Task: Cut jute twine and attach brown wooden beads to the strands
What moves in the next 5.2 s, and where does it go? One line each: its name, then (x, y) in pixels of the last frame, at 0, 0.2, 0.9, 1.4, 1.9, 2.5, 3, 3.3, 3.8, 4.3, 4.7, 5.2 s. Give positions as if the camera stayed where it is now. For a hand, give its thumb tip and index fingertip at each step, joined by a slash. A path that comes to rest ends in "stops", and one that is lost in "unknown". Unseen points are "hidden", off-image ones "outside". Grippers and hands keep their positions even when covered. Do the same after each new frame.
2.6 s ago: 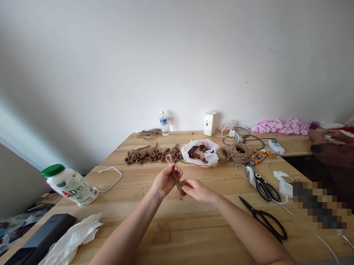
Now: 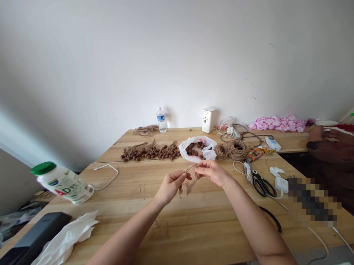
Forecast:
bundle of jute twine strands: (187, 177) (192, 173) (185, 177) (184, 178) (182, 180) (186, 187) (192, 184) (194, 185) (185, 171) (182, 173) (185, 172) (189, 181)
left hand: (189, 175)/(190, 180) (188, 178)/(187, 185) (186, 174)/(186, 178) (182, 171)/(182, 175) (183, 174)/(182, 177) (185, 182)/(185, 189) (187, 185)/(191, 186) (187, 188)/(189, 183) (183, 171)/(183, 179) (182, 171)/(179, 181) (183, 172)/(182, 180) (186, 178)/(184, 187)
right hand: (195, 170)/(196, 173) (198, 174)/(199, 174) (193, 170)/(193, 166) (192, 172)/(191, 177) (190, 171)/(186, 172) (187, 179)/(184, 183) (191, 178)/(191, 177) (192, 182)/(191, 177) (192, 175)/(188, 174) (188, 175)/(184, 178) (188, 177)/(185, 182) (190, 176)/(189, 181)

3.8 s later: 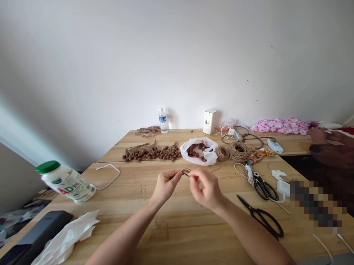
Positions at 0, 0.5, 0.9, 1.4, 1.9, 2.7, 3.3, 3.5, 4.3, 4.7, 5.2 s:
bundle of jute twine strands: (186, 172) (183, 174) (186, 173) (190, 182) (193, 185) (197, 187) (181, 172) (177, 168) (188, 174) stops
left hand: (184, 172)/(184, 180) (183, 172)/(180, 182) (184, 173)/(183, 181) (187, 179)/(185, 188) (185, 184)/(189, 184) (192, 189)/(197, 186) (179, 169)/(176, 180) (175, 164)/(174, 174) (185, 175)/(188, 179) (184, 176)/(186, 181) (182, 178)/(186, 177)
right hand: (193, 176)/(189, 175) (189, 176)/(185, 179) (189, 178)/(186, 183) (191, 177)/(190, 182) (188, 180)/(193, 182) (193, 186)/(194, 190) (205, 169)/(204, 171) (210, 157)/(208, 160) (189, 175)/(191, 180) (187, 176)/(190, 181) (186, 176)/(189, 176)

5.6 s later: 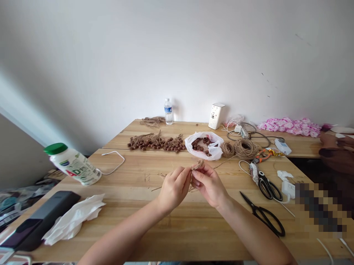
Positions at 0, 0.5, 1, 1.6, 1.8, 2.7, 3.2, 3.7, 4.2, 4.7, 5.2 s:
bundle of jute twine strands: (195, 169) (195, 169) (194, 170) (196, 169) (194, 169) (195, 176) (200, 187) (204, 188) (204, 184) (190, 168) (190, 168)
left hand: (189, 174)/(193, 171) (189, 173)/(194, 172) (187, 174)/(193, 169) (190, 171)/(196, 172) (191, 171)/(195, 172) (192, 177)/(196, 183) (194, 183)/(198, 181) (195, 185)/(204, 181) (196, 185)/(204, 181) (192, 167)/(191, 171) (192, 167)/(186, 175)
right hand: (193, 172)/(197, 172) (194, 171)/(196, 173) (192, 172)/(193, 180) (193, 169)/(193, 177) (192, 172)/(191, 177) (199, 175)/(194, 179) (197, 178)/(201, 185) (199, 179)/(204, 190) (199, 181)/(203, 190) (191, 177)/(190, 177) (195, 172)/(191, 171)

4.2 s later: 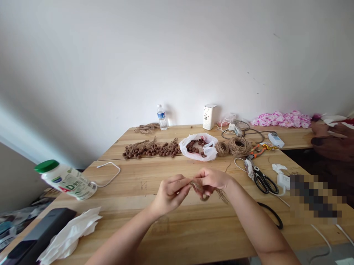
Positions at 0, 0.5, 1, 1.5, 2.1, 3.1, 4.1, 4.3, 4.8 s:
bundle of jute twine strands: (196, 185) (182, 171) (182, 171) (184, 174) (191, 178) (184, 178) (184, 179) (183, 180) (190, 183)
left hand: (189, 186)/(196, 182) (183, 170)/(183, 174) (183, 169)/(179, 177) (183, 175)/(187, 178) (184, 180)/(194, 175) (181, 179)/(188, 166) (184, 182)/(181, 178) (183, 180)/(186, 181) (188, 184)/(191, 185)
right hand: (191, 182)/(197, 191) (183, 179)/(182, 179) (187, 174)/(183, 173) (191, 174)/(184, 176) (187, 177)/(190, 182) (191, 178)/(187, 180) (191, 181)/(187, 180) (189, 180)/(186, 180) (194, 182)/(193, 187)

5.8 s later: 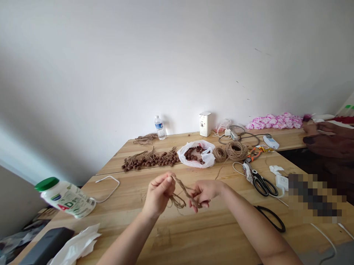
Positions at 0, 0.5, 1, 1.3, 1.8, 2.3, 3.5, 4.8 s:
bundle of jute twine strands: (180, 185) (176, 177) (181, 180) (178, 182) (188, 185) (187, 190) (191, 191) (191, 188)
left hand: (171, 178)/(174, 179) (174, 173)/(174, 174) (182, 177)/(180, 183) (180, 177)/(180, 181) (188, 187)/(191, 189) (188, 193)/(191, 199) (191, 194)/(194, 195) (190, 185)/(187, 189)
right hand: (192, 205)/(190, 207) (183, 194)/(179, 194) (185, 180)/(185, 182) (184, 185)/(180, 180) (189, 177)/(188, 180) (186, 186)/(188, 190) unknown

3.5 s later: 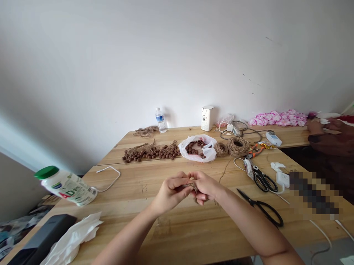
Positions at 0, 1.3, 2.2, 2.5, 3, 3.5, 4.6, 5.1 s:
bundle of jute twine strands: (194, 185) (193, 182) (202, 191) (202, 189) (196, 191) (199, 186) (184, 169) (186, 173)
large all-black scissors: (260, 206) (260, 206) (257, 199) (232, 197) (211, 191) (219, 184) (255, 195) (255, 195)
left hand: (193, 188)/(196, 189) (193, 179)/(189, 183) (201, 188)/(197, 190) (201, 187)/(196, 189) (199, 187)/(197, 188) (198, 183)/(194, 185) (185, 168)/(185, 171) (186, 172)/(184, 176)

